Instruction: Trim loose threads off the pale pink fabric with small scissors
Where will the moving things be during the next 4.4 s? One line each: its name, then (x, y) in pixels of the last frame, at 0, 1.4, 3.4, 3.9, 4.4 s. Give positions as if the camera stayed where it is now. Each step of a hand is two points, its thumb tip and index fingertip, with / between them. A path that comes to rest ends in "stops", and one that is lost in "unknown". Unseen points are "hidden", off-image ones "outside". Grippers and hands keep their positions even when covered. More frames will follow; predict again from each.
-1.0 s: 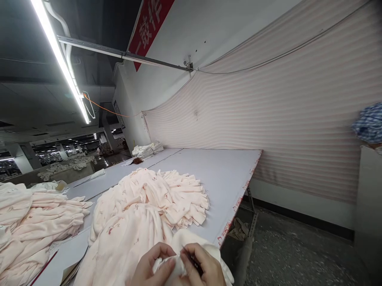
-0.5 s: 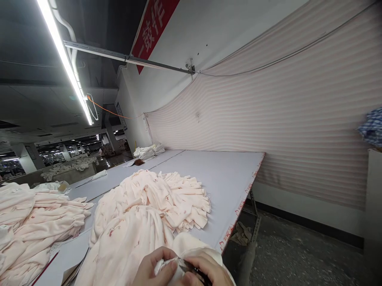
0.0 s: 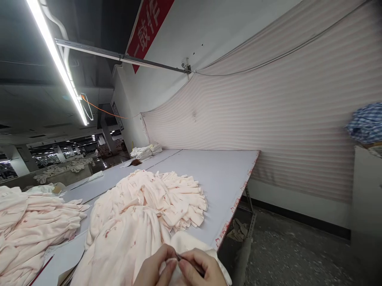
small dark thread scissors: (192, 265) outside hidden hidden hidden
pale pink printed garment: (149, 256) (151, 264) (141, 254) (139, 256) (142, 254)
left hand: (177, 259)/(175, 266) (179, 284)/outside (179, 264)/(175, 264) (180, 265)/(175, 265) (182, 265)/(180, 266)
right hand: (178, 260)/(176, 261) outside/(201, 284) unknown

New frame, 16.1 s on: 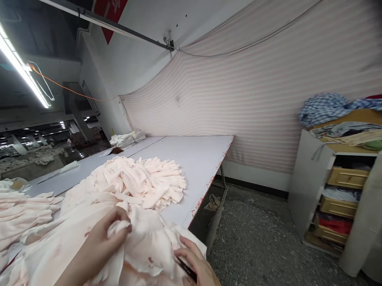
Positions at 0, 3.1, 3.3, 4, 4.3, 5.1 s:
small dark thread scissors: (187, 270) (187, 251) (177, 257) (174, 244) (166, 254) (195, 269)
pale pink printed garment: (128, 248) (105, 254) (99, 250) (100, 248) (99, 248) (110, 258)
left hand: (129, 226)/(126, 229) (155, 258)/(161, 263) (154, 248)/(155, 258) (153, 248)/(154, 254) (156, 252)/(155, 256) unknown
right hand: (192, 278)/(178, 253) (174, 250)/(174, 254) (161, 253)/(165, 248) (159, 248)/(162, 249) (153, 259)/(152, 260) (189, 271)/(191, 271)

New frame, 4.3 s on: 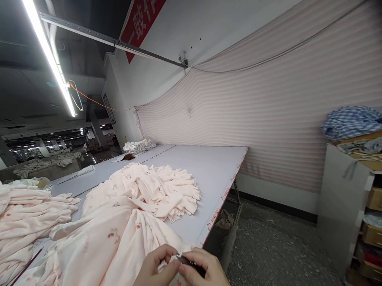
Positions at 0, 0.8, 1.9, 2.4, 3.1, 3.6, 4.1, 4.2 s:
small dark thread scissors: (190, 264) outside outside outside (219, 284) (208, 284) stops
pale pink printed garment: (128, 248) (132, 262) (122, 280) (124, 264) (129, 248) stops
right hand: (178, 266)/(176, 269) outside outside unknown

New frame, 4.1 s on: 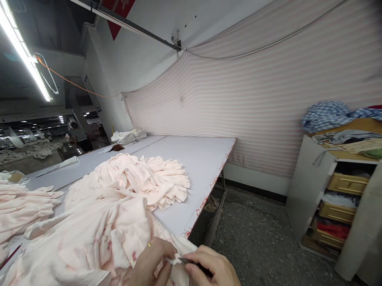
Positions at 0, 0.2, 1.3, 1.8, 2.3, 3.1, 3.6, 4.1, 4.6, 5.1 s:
small dark thread scissors: (194, 265) (194, 264) hidden (185, 252) (207, 262) (200, 242) (195, 251) (191, 256) (190, 252) (192, 255)
pale pink printed garment: (113, 242) (113, 241) (111, 237) (114, 239) (127, 254) (137, 243) (118, 234) (111, 239) (111, 239) (110, 243)
left hand: (163, 261)/(172, 262) (167, 258)/(171, 258) (173, 250)/(173, 253) (179, 251)/(178, 256) (143, 221)/(142, 222) (151, 214)/(149, 224) (165, 246)/(172, 248) (159, 253)/(170, 256) (157, 250)/(166, 255) (160, 252)/(169, 256)

